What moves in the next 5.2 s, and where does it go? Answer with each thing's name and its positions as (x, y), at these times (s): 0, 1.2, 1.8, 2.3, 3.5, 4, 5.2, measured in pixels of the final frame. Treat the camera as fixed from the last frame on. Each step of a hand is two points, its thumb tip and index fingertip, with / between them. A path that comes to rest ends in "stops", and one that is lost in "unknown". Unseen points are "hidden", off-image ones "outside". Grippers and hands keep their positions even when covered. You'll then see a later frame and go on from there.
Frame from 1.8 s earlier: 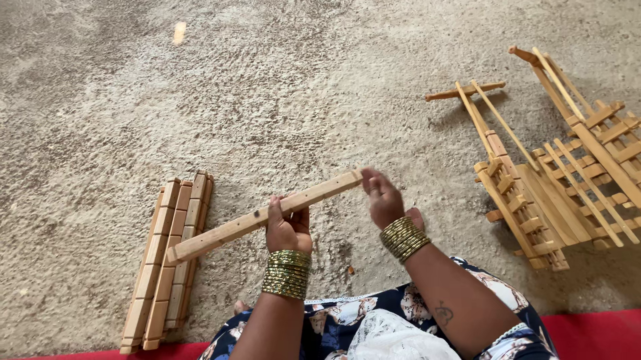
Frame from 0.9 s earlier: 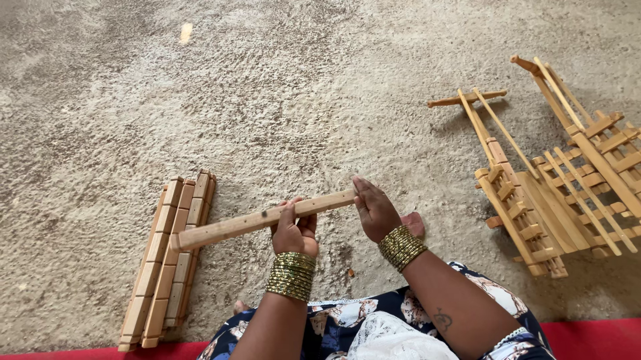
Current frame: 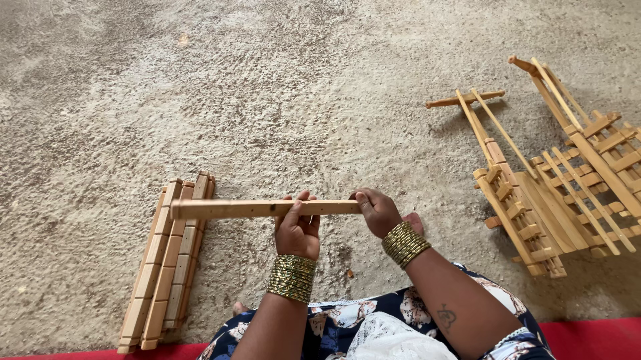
notched wooden stick: (268, 208) (273, 220) (266, 229) (258, 227) (254, 223) (255, 230) (264, 232)
reddish sandpaper piece with tan backing: hidden hidden (358, 206) (357, 194) (354, 197) hidden (324, 217)
left hand: (297, 203)/(289, 197) (312, 216)/(304, 206) (310, 222)/(299, 209) (298, 219)/(285, 207) (294, 221)/(277, 208) (294, 215)/(280, 211) (304, 222)/(290, 213)
right hand: (357, 193)/(353, 198) (362, 190)/(350, 201) (369, 210)/(353, 198) (367, 205)/(357, 180) (367, 198)/(350, 195) (367, 197)/(351, 189) (337, 214)/(320, 211)

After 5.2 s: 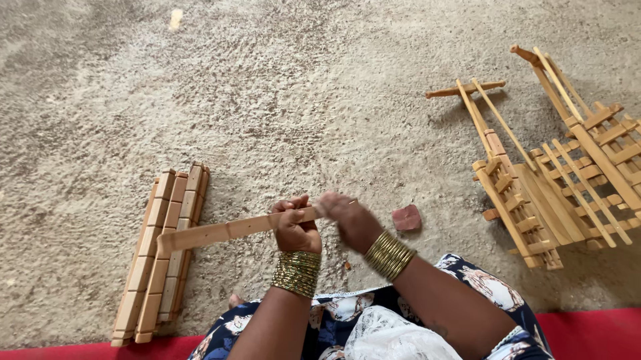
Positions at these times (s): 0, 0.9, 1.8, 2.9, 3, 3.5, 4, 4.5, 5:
notched wooden stick: (260, 224) (281, 210) (299, 214) (286, 212) (294, 214) (286, 211) (287, 212) (299, 214) (293, 214)
reddish sandpaper piece with tan backing: (320, 209) (339, 204) (318, 213) (350, 195) (327, 206) (363, 193) (350, 199) (318, 210) (327, 208)
left hand: (300, 214)/(287, 205) (281, 197)/(276, 195) (304, 209)/(295, 200) (281, 204)/(275, 202) (290, 204)/(282, 202) (274, 202)/(269, 200) (281, 203)/(274, 201) (291, 203)/(284, 201) (287, 203)/(280, 200)
right hand: (334, 206)/(317, 202) (340, 203)/(335, 192) (329, 214)/(317, 199) (359, 195)/(350, 192) (335, 205)/(326, 205) (372, 194)/(363, 186) (361, 201)/(351, 197) (330, 213)/(318, 204) (336, 207)/(328, 202)

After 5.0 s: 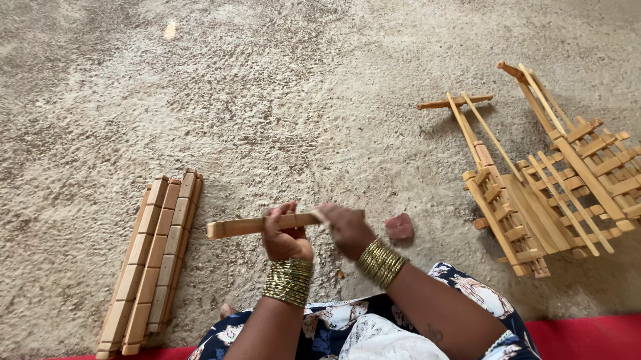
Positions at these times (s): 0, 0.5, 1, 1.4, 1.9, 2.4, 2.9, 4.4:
notched wooden stick: (286, 222) (279, 220) (304, 224) (304, 222) (265, 217) (304, 212) (224, 275) (187, 259)
reddish sandpaper piece with tan backing: (320, 216) (311, 213) (316, 230) (312, 227) (348, 196) (375, 181) (306, 198) (225, 224)
left hand: (281, 211)/(273, 208) (269, 209)/(267, 207) (299, 210)/(311, 207) (295, 208)/(297, 206) (237, 206)/(254, 207) (288, 209)/(276, 198) (201, 317)/(185, 305) (245, 308)/(222, 295)
right hand: (330, 215)/(322, 210) (329, 217)/(330, 204) (322, 236)/(315, 212) (317, 234)/(310, 204) (354, 190)/(340, 183) (378, 177)/(368, 169) (303, 196)/(293, 189) (219, 222)/(208, 216)

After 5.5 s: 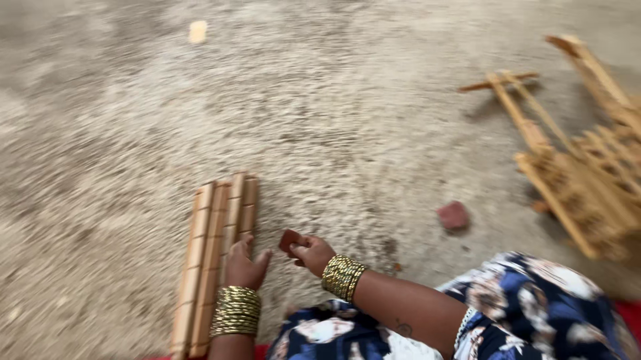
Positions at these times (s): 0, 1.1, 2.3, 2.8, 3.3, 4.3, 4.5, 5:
notched wooden stick: (559, 175) (559, 175) (540, 178) (369, 178) (311, 198) (308, 199) (324, 195) (337, 199)
reddish sandpaper piece with tan backing: (290, 241) hidden (546, 230) (403, 248) (343, 238) (335, 245) (339, 230) (355, 212)
left hand: (273, 248)/(253, 233) (468, 231)/(465, 219) (530, 215)/(548, 220) (367, 203)/(379, 196) (316, 212)/(313, 199) (299, 205)/(312, 201) (316, 205)/(334, 205) (331, 201)/(344, 203)
right hand: (284, 242)/(280, 237) (580, 213)/(572, 202) (554, 251)/(550, 231) (415, 267)/(404, 230) (355, 256)/(342, 227) (357, 259)/(335, 240) (363, 243)/(342, 225) (369, 231)/(355, 215)

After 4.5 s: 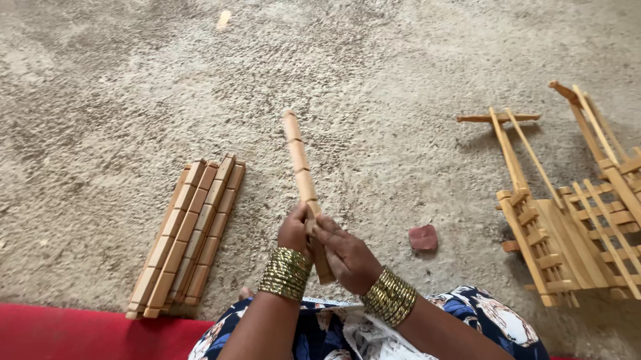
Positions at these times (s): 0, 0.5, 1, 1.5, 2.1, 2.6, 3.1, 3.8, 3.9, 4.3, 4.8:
notched wooden stick: (307, 195) (318, 200) (321, 206) (321, 204) (330, 205) (309, 199) (325, 208) (318, 204) (307, 200) (321, 202) (321, 199)
reddish sandpaper piece with tan backing: (312, 230) (331, 216) (336, 231) (349, 216) (332, 217) (312, 244) (322, 224) (315, 237) (305, 250) (321, 217) (316, 228)
left hand: (300, 203)/(318, 207) (313, 202)/(326, 206) (320, 204)/(327, 207) (317, 199)/(331, 202) (321, 205)/(336, 206) (298, 195)/(320, 199) (319, 209)/(334, 212) (309, 202)/(330, 201) (299, 200)/(320, 198) (315, 203)/(332, 201) (311, 201)/(324, 194)
right hand: (332, 247)/(317, 226) (341, 236)/(330, 219) (346, 240)/(335, 227) (356, 222)/(352, 216) (345, 227)/(333, 223) (332, 256)/(314, 253) (332, 233)/(317, 232) (333, 245)/(313, 244) (325, 260)/(307, 262) (341, 232)/(322, 226) (333, 236)/(315, 237)

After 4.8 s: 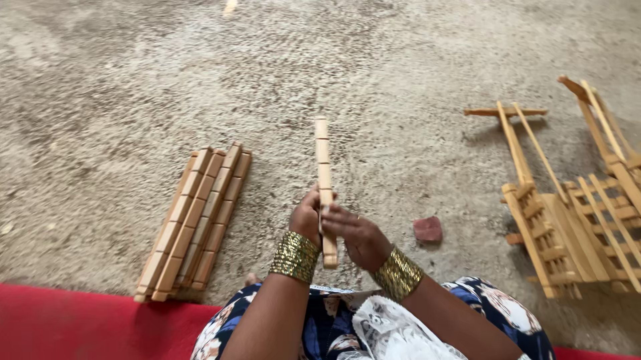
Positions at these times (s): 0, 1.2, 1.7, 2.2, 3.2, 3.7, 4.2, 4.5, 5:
notched wooden stick: (325, 190) (321, 181) (315, 183) (349, 205) (309, 193) (338, 199) (341, 195) (309, 183) (349, 201)
reddish sandpaper piece with tan backing: (322, 218) (318, 227) (313, 230) (312, 230) (311, 229) (333, 204) (336, 202) (310, 234) hidden
left hand: (316, 192)/(329, 185) (313, 187)/(327, 193) (306, 187)/(323, 192) (337, 209)/(354, 212) (303, 192)/(318, 194) (331, 200)/(347, 203) (329, 190)/(346, 191) (301, 187)/(309, 176) (338, 209)/(342, 195)
right hand: (338, 226)/(321, 227) (334, 232)/(316, 231) (327, 238)/(312, 235) (350, 209)/(342, 200) (325, 238)/(311, 236) (343, 209)/(332, 205) (352, 213)/(336, 206) (328, 237)/(309, 237) (360, 202)/(346, 197)

